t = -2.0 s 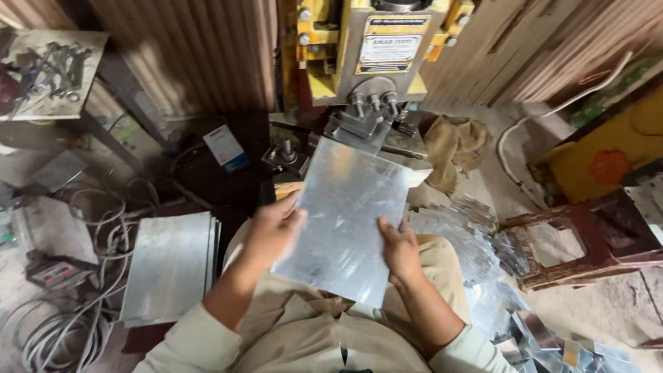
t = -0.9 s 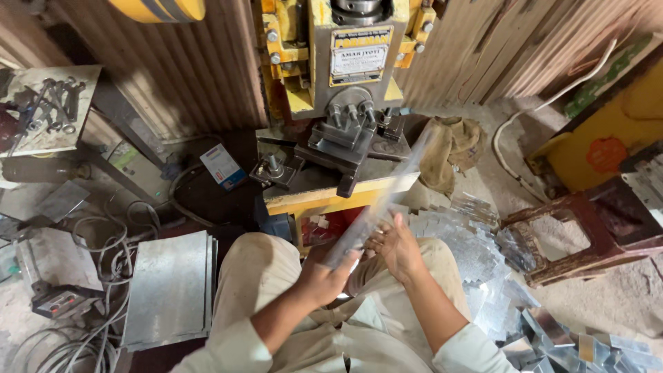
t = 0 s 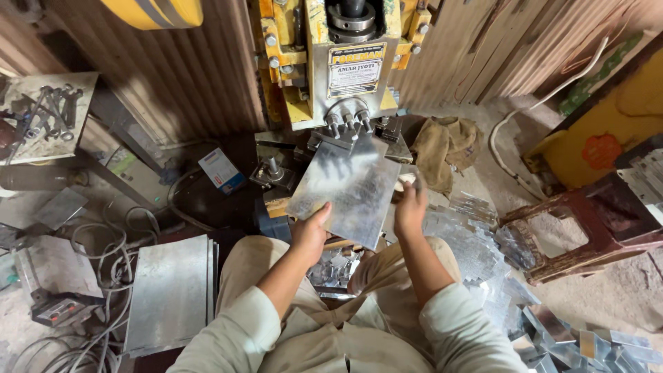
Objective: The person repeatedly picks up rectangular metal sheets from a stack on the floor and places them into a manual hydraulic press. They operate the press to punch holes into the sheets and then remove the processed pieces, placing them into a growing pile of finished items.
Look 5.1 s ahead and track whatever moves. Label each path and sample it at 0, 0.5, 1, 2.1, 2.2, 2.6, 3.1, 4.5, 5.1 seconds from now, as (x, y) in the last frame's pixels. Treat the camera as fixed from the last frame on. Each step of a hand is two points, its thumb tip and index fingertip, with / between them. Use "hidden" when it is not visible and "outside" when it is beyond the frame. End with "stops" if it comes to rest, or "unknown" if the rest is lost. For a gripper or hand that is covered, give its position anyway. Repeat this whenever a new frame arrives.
rectangular metal sheet: (345, 190) (376, 199) (351, 171) (347, 180) (349, 187) (483, 194) hidden hidden hidden
rectangular metal sheet: (168, 294) (168, 294) (168, 294) (168, 294) (168, 294) (168, 294) hidden (135, 298) (250, 247)
left hand: (325, 205)/(328, 204) (372, 303)/(388, 247) (352, 226)/(353, 197) (326, 199)/(330, 208) (325, 212)/(330, 216) (201, 257)/(188, 257) unknown
right hand: (405, 181)/(405, 168) (405, 218)/(401, 212) (391, 168)/(371, 168) (382, 172)/(375, 169) (389, 180)/(382, 178) (527, 219)/(526, 213) (485, 236)/(485, 230) (389, 215)/(387, 214) (330, 250)/(327, 216)

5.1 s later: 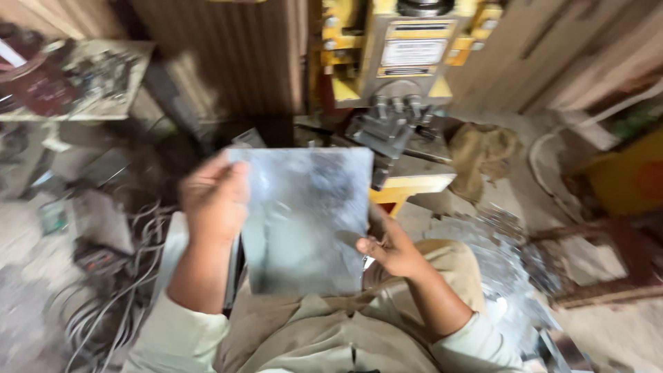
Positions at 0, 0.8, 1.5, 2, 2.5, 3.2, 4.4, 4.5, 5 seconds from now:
rectangular metal sheet: (306, 220) (394, 178) (401, 210) (390, 162) (430, 185) (403, 153) (395, 163) (397, 169) (482, 201)
left hand: (239, 166)/(236, 150) (371, 219)/(383, 195) (367, 226)/(377, 228) (364, 179)/(369, 184) (410, 301)/(428, 237) (385, 211)/(395, 183) (372, 187)/(367, 200) (368, 195)/(364, 198) (193, 259)/(150, 261)
right hand: (362, 239)/(362, 207) (419, 168)/(409, 167) (440, 208)/(431, 204) (439, 157)/(420, 155) (443, 225)/(440, 214) (433, 164)/(415, 163) (415, 168)/(408, 166) (419, 176)/(413, 174) (516, 211)/(500, 200)

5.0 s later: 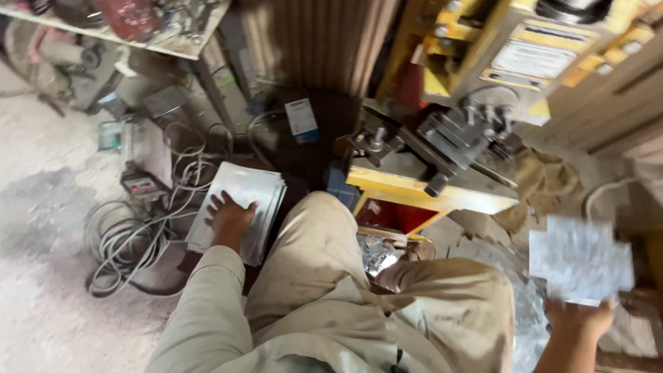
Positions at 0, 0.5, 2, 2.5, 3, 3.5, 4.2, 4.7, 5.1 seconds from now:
rectangular metal sheet: (236, 210) (245, 206) (481, 241) (476, 197) (488, 234) (469, 192) (522, 238) (490, 189) (515, 228)
left hand: (257, 203)/(221, 190) (258, 203)/(220, 193) (433, 241)/(444, 208) (457, 247)/(482, 218) (452, 257)/(454, 245) (449, 196)/(445, 200) (482, 339)/(535, 285) (464, 237)/(483, 211) (463, 260)/(464, 250)
right hand: (613, 286)/(595, 267) (553, 248)/(552, 244) (504, 258)/(492, 251) (512, 209)/(495, 203) (528, 269)/(510, 252) (518, 198)/(503, 195) (517, 279)/(516, 270) (514, 204)/(501, 199) (522, 253)/(501, 237)

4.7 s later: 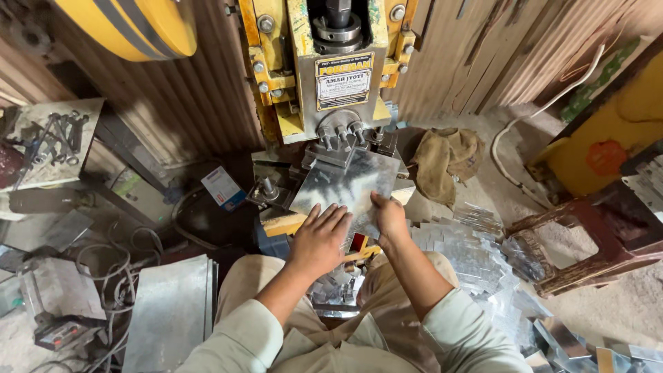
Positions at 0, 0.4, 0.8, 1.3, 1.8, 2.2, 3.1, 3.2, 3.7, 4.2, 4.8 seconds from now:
rectangular metal sheet: (347, 189) (379, 210) (356, 218) (343, 197) (466, 203) hidden hidden hidden hidden hidden hidden
rectangular metal sheet: (167, 315) (167, 315) (167, 315) (167, 315) (167, 315) (158, 304) (133, 272) (187, 263) (339, 228) (329, 202) (347, 240)
left hand: (345, 240)/(346, 211) (347, 263)/(347, 253) (328, 243)/(334, 239) (324, 214)/(321, 218) (203, 264)/(186, 265) (199, 313)/(187, 317) (132, 276)/(134, 268) (172, 259)/(177, 250) (338, 273)/(339, 238) (329, 235)/(338, 211) (332, 269)/(345, 275)
right hand: (374, 189)/(365, 190) (398, 226)/(380, 221) (394, 213)/(386, 213) (375, 185)/(366, 187) (511, 217)/(499, 218) (486, 256)/(482, 253) (342, 248)/(334, 241) (332, 255)/(319, 245) (386, 216)/(379, 212) (381, 189)/(368, 187) (402, 231)/(395, 224)

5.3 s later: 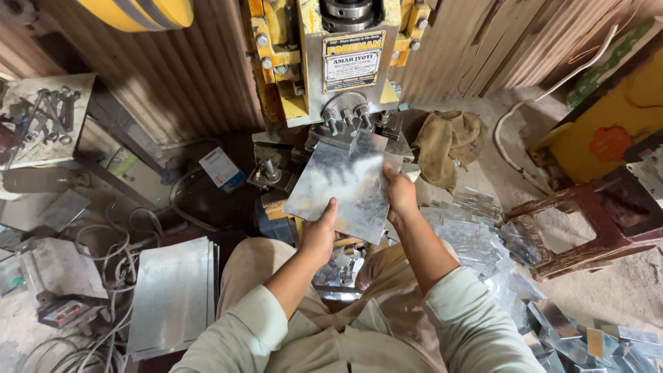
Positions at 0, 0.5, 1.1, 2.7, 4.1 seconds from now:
rectangular metal sheet: (345, 186) (391, 220) (360, 177) (390, 203) hidden
rectangular metal sheet: (171, 295) (171, 295) (171, 295) (171, 295) (134, 291)
left hand: (331, 202)/(336, 207) (386, 318)/(393, 251) (347, 224)/(355, 199) (252, 235)/(251, 230) (189, 280)/(177, 280)
right hand: (388, 167)/(378, 166) (401, 249)/(400, 233) (380, 176)/(368, 178) (428, 209)/(422, 200) (406, 213)/(409, 203)

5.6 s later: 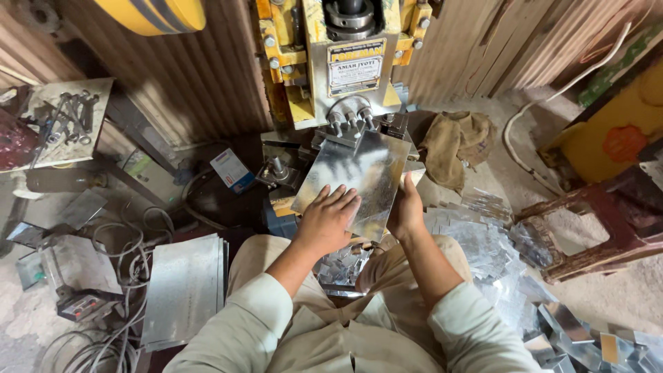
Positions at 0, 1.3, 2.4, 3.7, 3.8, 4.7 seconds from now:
rectangular metal sheet: (352, 183) (359, 209) (383, 184) (398, 197) (436, 184) hidden
left hand: (348, 229)/(356, 199) (339, 241)/(339, 211) (360, 231)/(363, 212) (266, 229)/(266, 226) (226, 243)/(214, 240) (218, 302)/(169, 295)
right hand: (406, 175)/(385, 170) (398, 206)/(410, 185) (403, 194)/(380, 191) (439, 194)/(436, 196) (477, 192)/(472, 193) (428, 205)/(441, 194)

